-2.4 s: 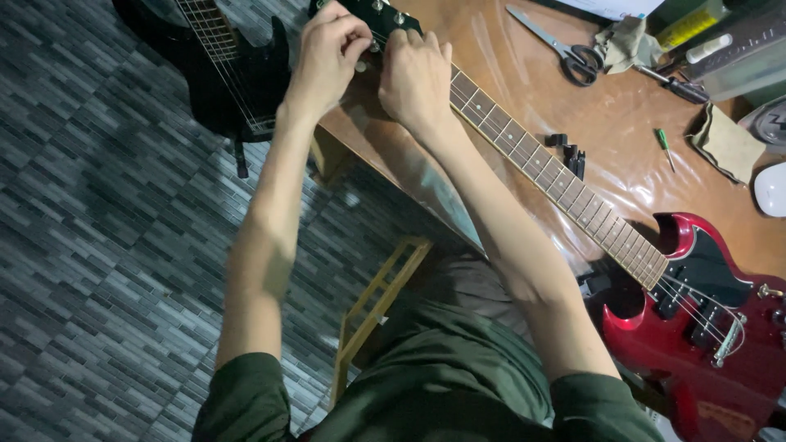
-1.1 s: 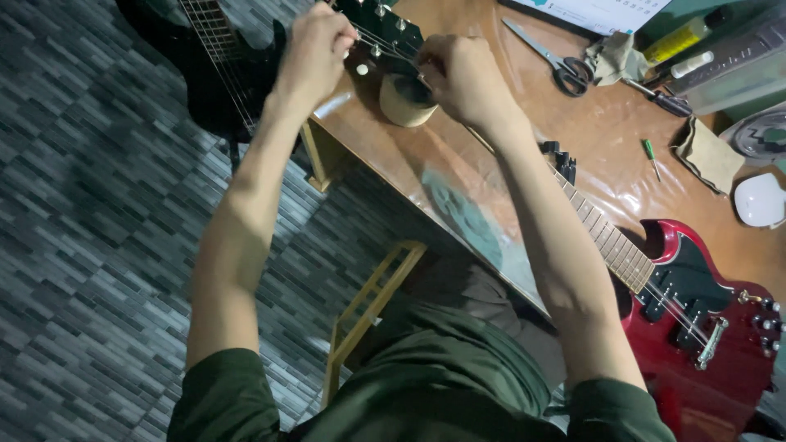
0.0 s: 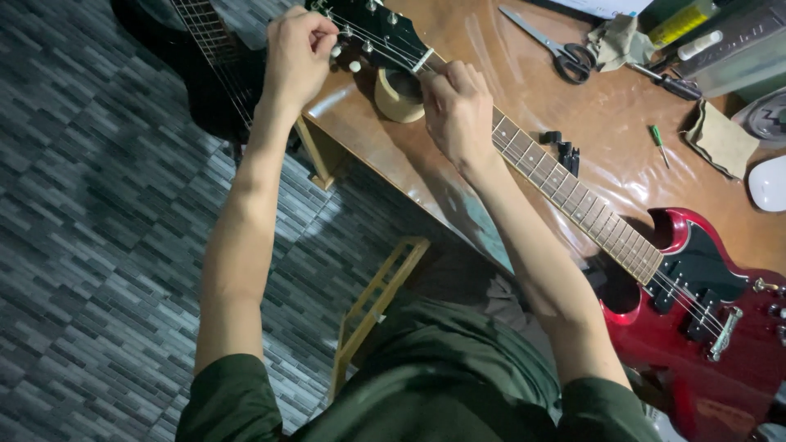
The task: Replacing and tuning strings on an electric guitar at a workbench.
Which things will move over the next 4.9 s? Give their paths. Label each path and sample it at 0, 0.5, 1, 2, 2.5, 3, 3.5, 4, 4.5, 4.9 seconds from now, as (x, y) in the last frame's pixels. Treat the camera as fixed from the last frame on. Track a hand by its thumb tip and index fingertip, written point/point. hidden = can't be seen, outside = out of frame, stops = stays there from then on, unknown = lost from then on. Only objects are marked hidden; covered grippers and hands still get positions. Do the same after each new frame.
black string winder: (564, 151) (564, 151) (564, 151) (496, 184) (424, 158) (332, 125) (347, 129) (342, 123) (327, 91) (330, 92)
left hand: (331, 36)/(333, 36) (331, 37)/(333, 34) (364, 70)/(363, 70) (503, 206)/(505, 190) (465, 190)/(464, 164) (356, 118)/(341, 118) (345, 114)/(337, 111) (367, 132)/(333, 127) (339, 103)/(336, 112) (341, 95)/(339, 102)
right hand: (427, 77)/(427, 79) (437, 95)/(419, 70) (439, 114)/(421, 73) (440, 112)/(415, 71) (451, 114)/(416, 72) (438, 120)/(427, 73) (451, 110)/(421, 75) (451, 115)/(420, 80) (442, 107)/(422, 78) (442, 108)/(423, 78)

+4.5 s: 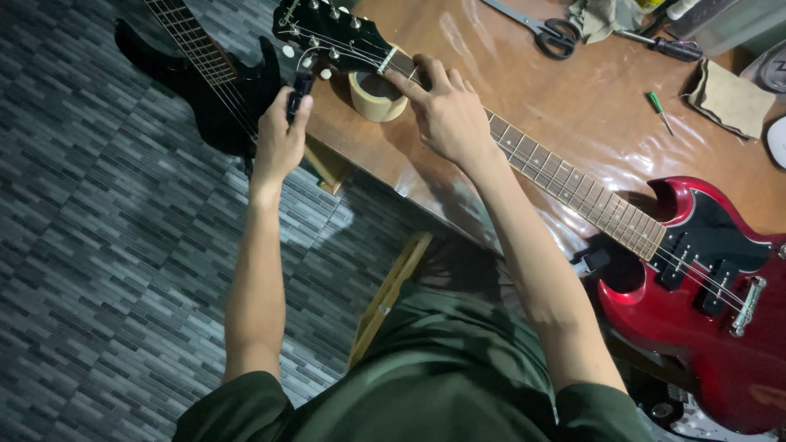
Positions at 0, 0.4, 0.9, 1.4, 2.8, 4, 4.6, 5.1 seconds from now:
black string winder: (300, 92) (303, 93) (312, 81) (326, 82) (317, 73) (331, 88) (317, 73) (326, 82)
left hand: (310, 102)/(311, 112) (310, 94)/(313, 102) (309, 78)/(312, 102) (334, 105)/(335, 113) (318, 87)/(316, 107) (334, 109)/(326, 120) (313, 84)/(310, 108) (320, 86)/(319, 109)

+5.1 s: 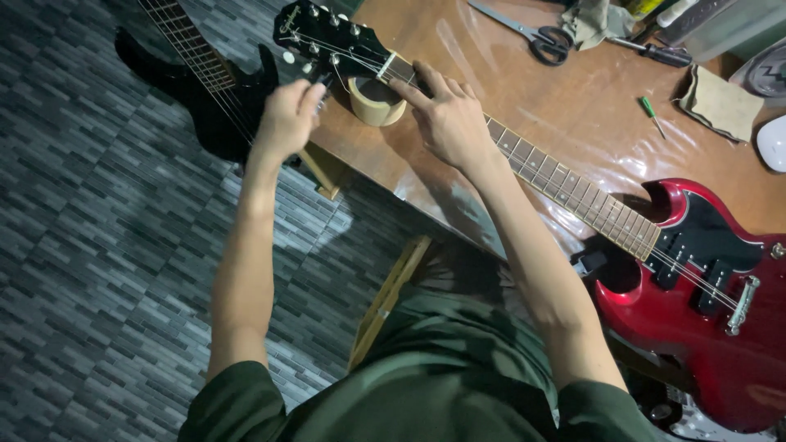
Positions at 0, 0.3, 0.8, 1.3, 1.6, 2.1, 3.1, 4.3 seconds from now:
black string winder: (325, 88) (318, 81) (318, 93) (321, 94) (313, 83) (306, 72) (306, 75) (309, 84)
left hand: (319, 92)/(319, 115) (325, 105)/(323, 110) (318, 82)/(324, 110) (318, 84)/(321, 112) (301, 80)/(306, 107) (307, 90)/(307, 101) (313, 88)/(307, 96) (314, 102)/(309, 96)
right hand: (412, 104)/(393, 79) (443, 120)/(421, 98) (439, 155)/(445, 142) (343, 91)/(348, 92) (358, 67)/(357, 61) (377, 51)/(373, 25) (457, 125)/(474, 94) (604, 234)/(639, 213)

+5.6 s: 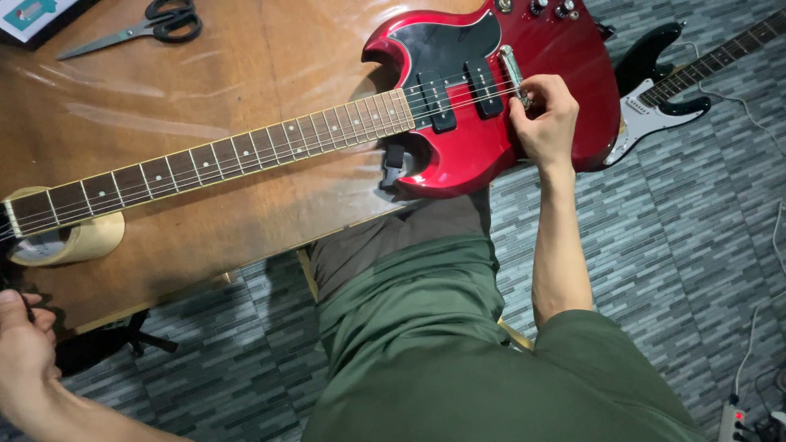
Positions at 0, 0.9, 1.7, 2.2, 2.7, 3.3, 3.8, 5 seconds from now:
black string winder: (7, 277) (9, 294) (15, 296) (12, 295) (13, 287) (1, 293) outside (18, 293)
left hand: (6, 297)/(38, 302) (37, 309)/(46, 321) (44, 307)/(55, 310) (44, 306)/(53, 313) (52, 286)/(55, 300) (8, 302)/(37, 308) outside/(19, 312) (40, 298)/(36, 311)
right hand: (518, 98)/(521, 90) (520, 98)/(527, 95) (515, 104)/(519, 98) (513, 104)/(518, 97) (515, 103)/(520, 98) (516, 108)/(525, 100) (511, 112)/(520, 86) (271, 221)/(281, 142)

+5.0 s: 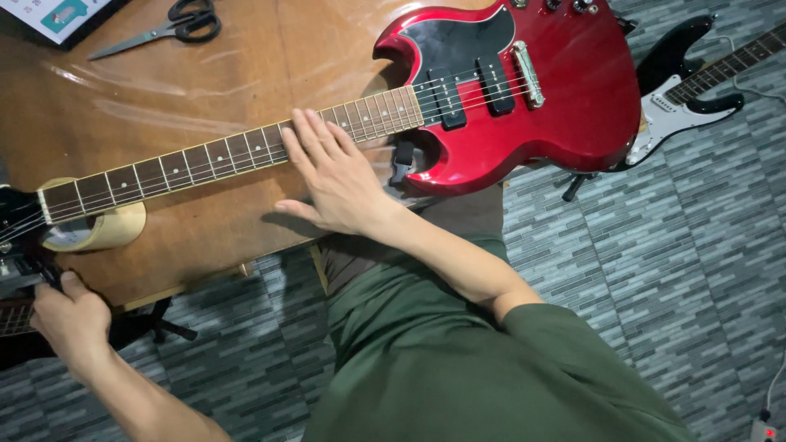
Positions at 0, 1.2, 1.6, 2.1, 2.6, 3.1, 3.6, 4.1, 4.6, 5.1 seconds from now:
black string winder: (43, 270) (47, 274) (47, 273) (50, 276) (50, 266) (55, 273) (60, 277) stops
left hand: (63, 276)/(59, 289) (65, 277)/(60, 288) (64, 275)/(56, 287) (69, 277)/(79, 290) (81, 273)/(76, 280) (78, 275)/(62, 269) (77, 276)/(71, 273) stops
right hand: (276, 205)/(287, 128) (535, 92)/(539, 94) (534, 94)/(541, 94) (532, 91)/(540, 91) (528, 88)/(546, 84) (538, 99)/(544, 101) (538, 95)/(544, 102) (534, 88)/(548, 100) (537, 87)/(551, 102) (540, 105)/(544, 103)

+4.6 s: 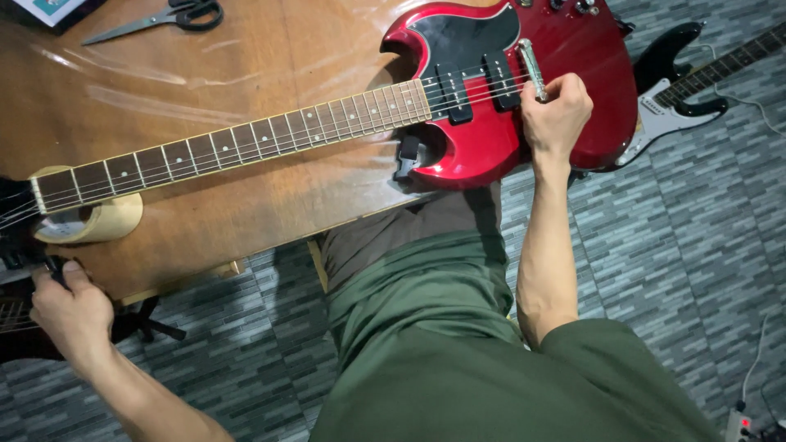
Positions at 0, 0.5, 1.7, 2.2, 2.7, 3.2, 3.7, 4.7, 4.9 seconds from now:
black string winder: (47, 264) (47, 270) outside outside outside outside outside outside outside
left hand: (66, 269)/(56, 268) (64, 267)/(51, 269) (0, 277)/(31, 286) (16, 279)/(25, 293) outside outside outside outside outside
right hand: (533, 84)/(547, 98) (536, 101)/(541, 99) (530, 84)/(536, 92) (518, 112)/(524, 82) (516, 114)/(517, 81) (515, 112)/(513, 86) stops

